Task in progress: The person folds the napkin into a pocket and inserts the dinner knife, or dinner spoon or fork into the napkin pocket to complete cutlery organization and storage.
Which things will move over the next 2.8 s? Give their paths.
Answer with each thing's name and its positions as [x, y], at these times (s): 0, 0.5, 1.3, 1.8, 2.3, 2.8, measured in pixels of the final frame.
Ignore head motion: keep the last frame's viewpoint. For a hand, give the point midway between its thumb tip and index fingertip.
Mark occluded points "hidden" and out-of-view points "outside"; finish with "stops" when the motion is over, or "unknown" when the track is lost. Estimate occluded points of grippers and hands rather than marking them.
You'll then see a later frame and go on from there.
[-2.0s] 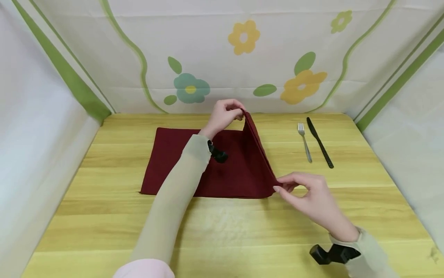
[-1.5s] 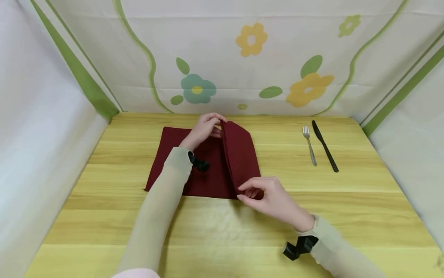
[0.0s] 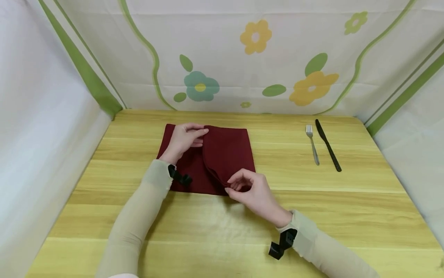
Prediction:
dark red cloth napkin: [210, 160] [211, 158] [209, 155] [203, 153] [197, 152] [196, 152]
left hand: [206, 129] [202, 123] [196, 115] [187, 110] [174, 107] [169, 115]
right hand: [227, 190] [216, 194] [204, 192] [188, 189] [169, 187] [157, 183]

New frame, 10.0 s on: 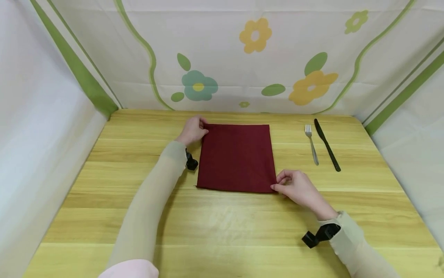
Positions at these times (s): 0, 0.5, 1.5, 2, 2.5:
left hand: [207, 126] [205, 122] [193, 149] [200, 174] unknown
right hand: [276, 187] [276, 186] [285, 153] [277, 124] unknown

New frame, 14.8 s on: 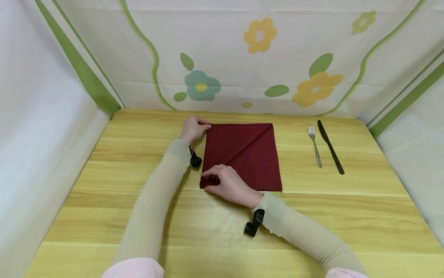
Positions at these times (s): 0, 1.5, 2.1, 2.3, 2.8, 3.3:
left hand: [209, 125] [210, 120] [208, 121] [208, 122] [208, 115] unknown

